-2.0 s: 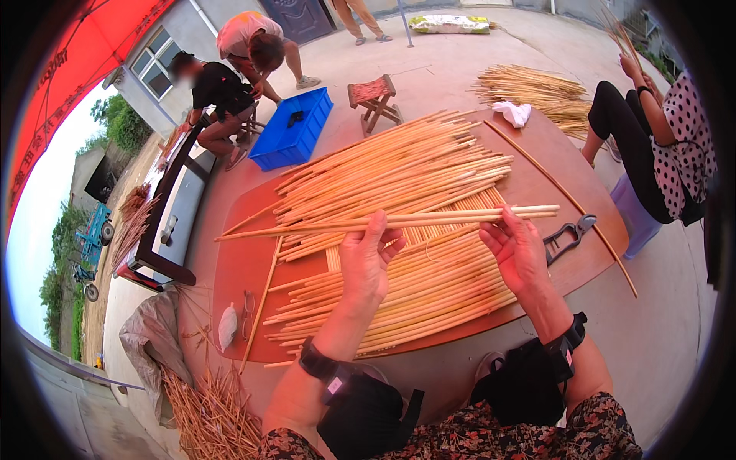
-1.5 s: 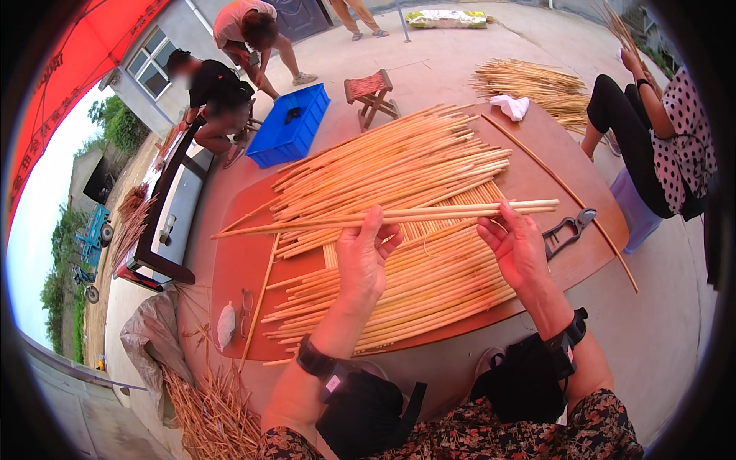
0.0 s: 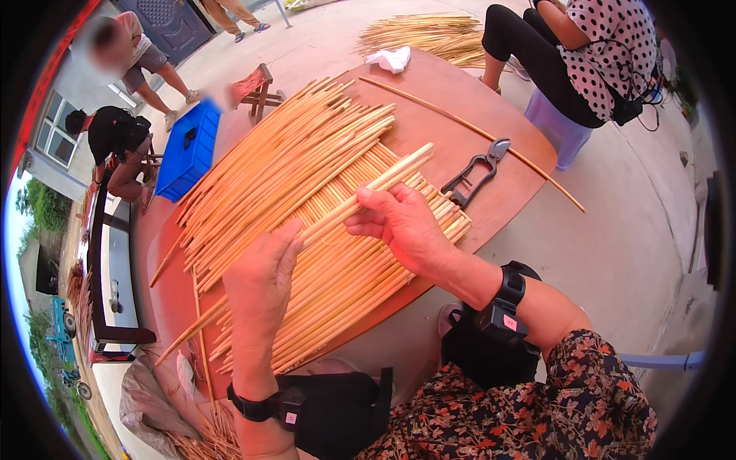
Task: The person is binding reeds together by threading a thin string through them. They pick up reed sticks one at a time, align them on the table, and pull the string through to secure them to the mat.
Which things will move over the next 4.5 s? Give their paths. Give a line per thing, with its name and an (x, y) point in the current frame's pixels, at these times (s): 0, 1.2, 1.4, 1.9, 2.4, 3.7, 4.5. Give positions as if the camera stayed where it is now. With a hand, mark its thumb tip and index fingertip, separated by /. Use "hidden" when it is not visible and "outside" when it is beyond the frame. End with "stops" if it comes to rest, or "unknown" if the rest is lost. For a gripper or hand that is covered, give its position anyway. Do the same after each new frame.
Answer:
pair of long reed sticks: (313, 233) (318, 238) (318, 239) (292, 219) (265, 228) (270, 223) (287, 213)
left hand: (296, 243)/(292, 224) (299, 250)/(303, 242) (299, 251)/(303, 244) (354, 269)/(349, 249) (247, 232)/(259, 216) (241, 230)/(251, 222) (236, 234)/(243, 225)
right hand: (365, 187)/(359, 192) (359, 194)/(354, 200) (361, 190)/(359, 197) (398, 154)/(395, 160) (405, 152)/(400, 156) (405, 149)/(393, 160) (396, 151)/(389, 153)

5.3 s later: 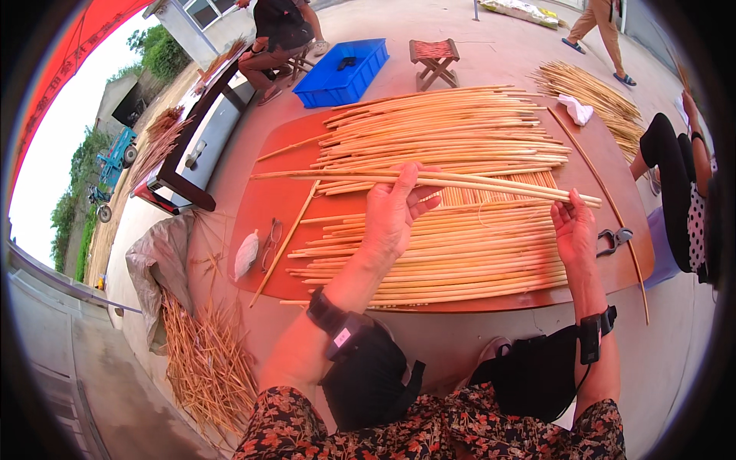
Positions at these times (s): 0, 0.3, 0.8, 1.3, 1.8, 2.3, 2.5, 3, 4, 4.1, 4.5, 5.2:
pair of long reed sticks: (437, 179) (438, 177) (437, 178) (428, 175) (425, 176) (427, 179) (441, 180) (458, 182) (454, 184) (453, 186) (457, 190) (440, 188)
left hand: (410, 166)/(422, 164) (384, 161)/(391, 158) (391, 162)/(393, 159) (401, 162)/(401, 156) (400, 162)/(398, 153) (396, 165)/(402, 160) (403, 169)/(409, 163) (398, 169)/(402, 167) (397, 173)/(400, 174) (403, 174)/(405, 174) (419, 182)/(419, 180) (425, 179)/(429, 177)
right hand: (574, 191)/(570, 193) (580, 192)/(577, 195) (580, 192)/(577, 196) (579, 193)/(577, 197) (579, 192)/(578, 197) (578, 191)/(576, 194) (576, 188)/(572, 192) (571, 186)/(568, 188) (560, 188)/(554, 180) (561, 187)/(555, 183) (567, 185)/(564, 191) (573, 188)/(569, 192)

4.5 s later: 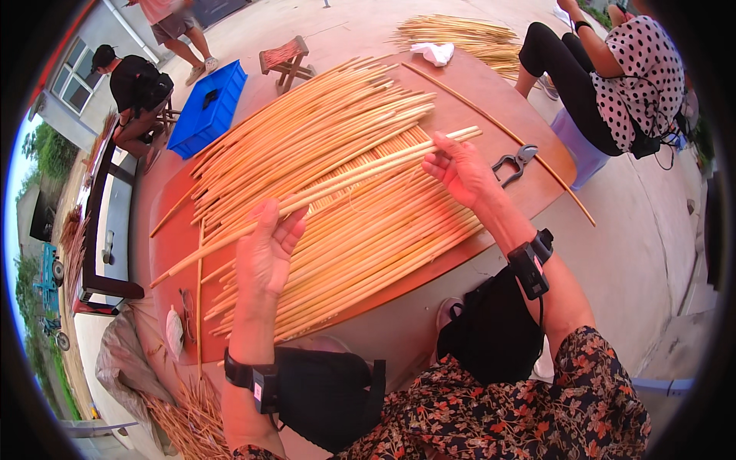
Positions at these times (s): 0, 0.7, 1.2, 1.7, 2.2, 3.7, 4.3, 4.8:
pair of long reed sticks: (315, 192) (299, 198) (296, 186) (301, 188) (302, 189) (322, 183) (303, 197) (299, 203)
left hand: (271, 203)/(274, 200) (271, 200)/(279, 194) (244, 204)/(251, 192) (249, 203)/(252, 193) (249, 204)/(254, 196) (252, 206)/(255, 201) (276, 203)/(281, 195) (282, 205)/(285, 196)
right hand: (438, 131)/(437, 139) (447, 131)/(445, 137) (456, 128)/(456, 135) (457, 128)/(457, 135) (455, 126)/(455, 135) (445, 126)/(441, 134) (435, 131)/(429, 139) (432, 134)/(427, 143)

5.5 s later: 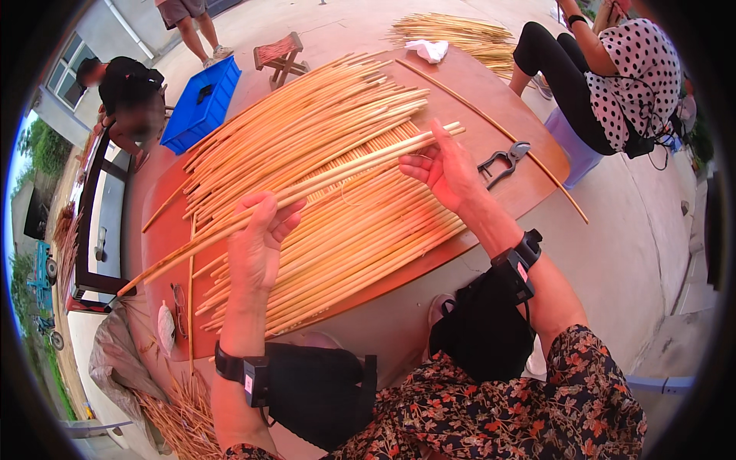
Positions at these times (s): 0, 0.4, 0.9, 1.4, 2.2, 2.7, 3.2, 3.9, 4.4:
pair of long reed sticks: (291, 194) (299, 191) (293, 194) (288, 187) (324, 191) (335, 185) (337, 185) (318, 180) (326, 181)
needle with thin white string: (344, 193) (344, 194) (341, 193) (338, 189) hidden hidden hidden (364, 220) (374, 230)
left hand: (267, 199)/(269, 192) (267, 200)/(267, 194) (272, 199)/(277, 190) (284, 201)/(294, 190) (341, 189)/(341, 163) (351, 192)/(355, 162) (355, 190)/(358, 160) (343, 174)/(340, 157) (352, 178)/(351, 160)
right hand: (432, 123)/(420, 136) (424, 128)/(416, 137) (430, 125)/(422, 136) (438, 123)/(431, 132) (416, 136)/(408, 147) (414, 134)/(403, 145) (415, 134)/(405, 146) (376, 322)/(383, 309) (389, 343)/(400, 318)

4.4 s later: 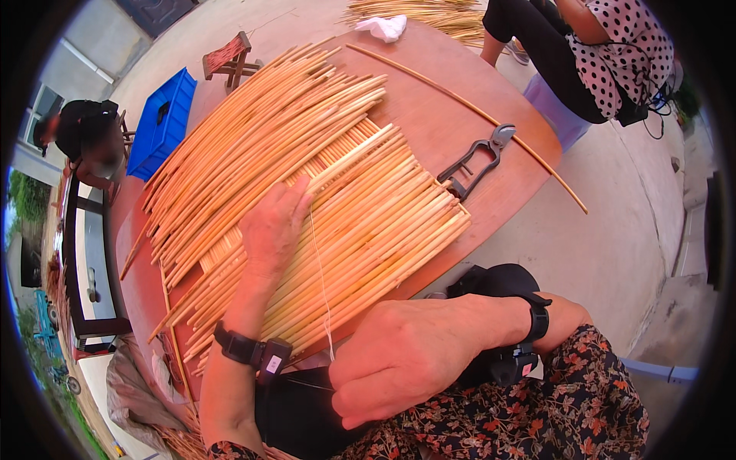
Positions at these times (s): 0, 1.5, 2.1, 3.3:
needle with thin white string: (324, 293) (337, 251) (351, 247) (348, 248)
right hand: (357, 421)/(366, 395) (369, 216)/(342, 202) (350, 199)/(355, 204) (344, 205)/(337, 195)

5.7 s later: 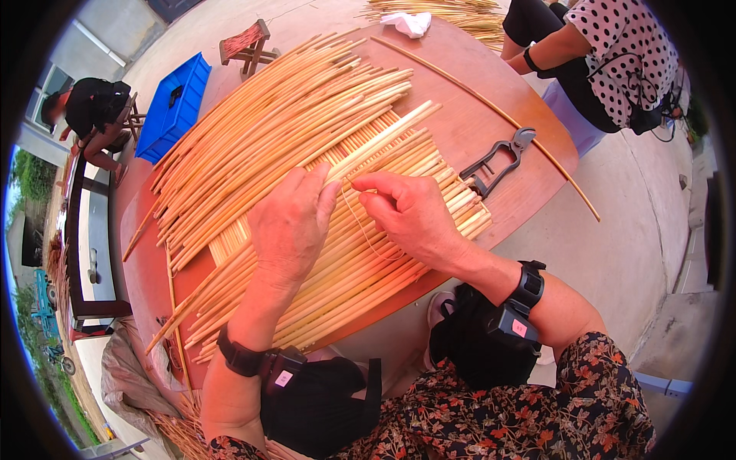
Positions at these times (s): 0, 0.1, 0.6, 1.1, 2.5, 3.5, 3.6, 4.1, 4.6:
pair of long reed sticks: (299, 198) (299, 198) (299, 200) (302, 208) (315, 206) (276, 206) (274, 207) (275, 201) (284, 194)
needle with thin white string: hidden (366, 236) (367, 235) (369, 237) (373, 240) (372, 220) (371, 223) (371, 218) (329, 167)
left hand: (335, 184)/(325, 166) (335, 185)/(326, 165) (338, 183)/(327, 164) (342, 187)/(330, 168) (352, 191)/(343, 159) (330, 180)/(325, 160) (327, 177)/(319, 158) (321, 169)/(311, 162) (332, 168)/(321, 156)

